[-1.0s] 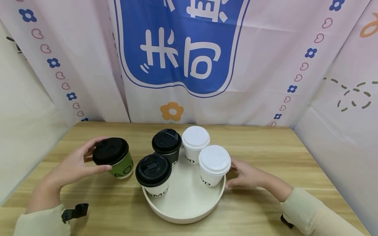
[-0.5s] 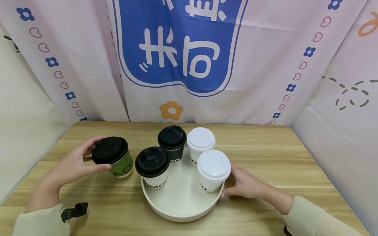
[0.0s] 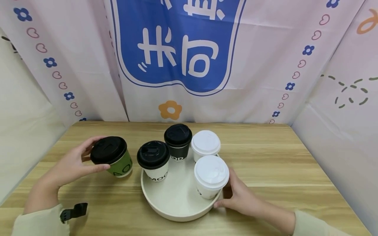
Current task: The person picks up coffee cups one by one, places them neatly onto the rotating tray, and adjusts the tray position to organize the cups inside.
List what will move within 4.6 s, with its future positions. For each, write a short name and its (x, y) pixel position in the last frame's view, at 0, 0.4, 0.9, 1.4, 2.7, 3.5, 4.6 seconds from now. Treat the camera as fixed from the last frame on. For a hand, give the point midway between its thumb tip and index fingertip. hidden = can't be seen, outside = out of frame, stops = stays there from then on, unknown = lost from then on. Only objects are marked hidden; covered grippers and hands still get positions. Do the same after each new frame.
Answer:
green coffee cup with black lid: (113, 157) (113, 157) (112, 157) (112, 157) (113, 162) (136, 173) (166, 190)
left hand: (104, 151) (103, 151) (103, 151) (102, 151) (102, 156) (127, 170) (160, 184)
right hand: (210, 181) (210, 185) (216, 173) stops

